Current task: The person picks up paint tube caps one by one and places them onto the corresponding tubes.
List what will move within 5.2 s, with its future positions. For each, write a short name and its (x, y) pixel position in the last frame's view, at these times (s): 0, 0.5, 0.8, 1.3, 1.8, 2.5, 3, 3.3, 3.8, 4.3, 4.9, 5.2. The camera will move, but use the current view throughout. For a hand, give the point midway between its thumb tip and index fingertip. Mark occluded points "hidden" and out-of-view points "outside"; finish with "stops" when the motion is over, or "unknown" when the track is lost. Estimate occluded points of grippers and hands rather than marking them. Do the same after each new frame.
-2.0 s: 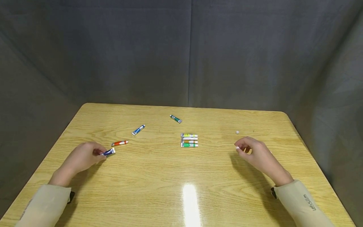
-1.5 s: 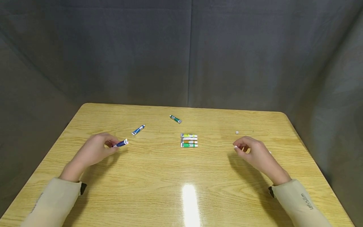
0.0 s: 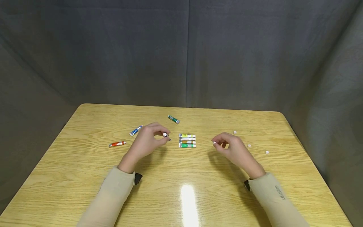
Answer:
dark blue paint tube: (167, 136) (171, 137) (176, 140) (180, 144) (185, 147) stops
small white cap: (214, 143) (211, 143) (208, 143) (200, 144) (195, 146) stops
left hand: (171, 136) (177, 134) (180, 138) (185, 143) (189, 146) (189, 147) stops
right hand: (212, 142) (209, 143) (205, 142) (199, 143) (194, 146) stops

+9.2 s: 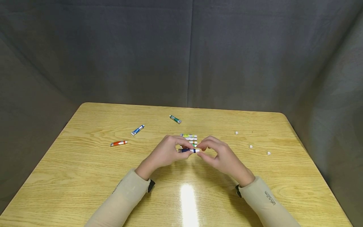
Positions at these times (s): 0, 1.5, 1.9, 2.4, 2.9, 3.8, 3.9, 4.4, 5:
right hand: (198, 150) (198, 151) (198, 151) (199, 150) (200, 150) (222, 144) (227, 143) (244, 140) (247, 146)

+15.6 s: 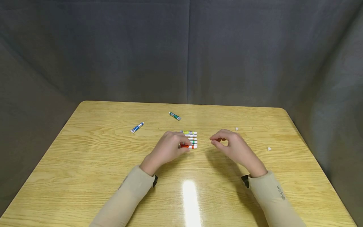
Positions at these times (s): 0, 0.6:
right hand: (210, 141) (243, 136)

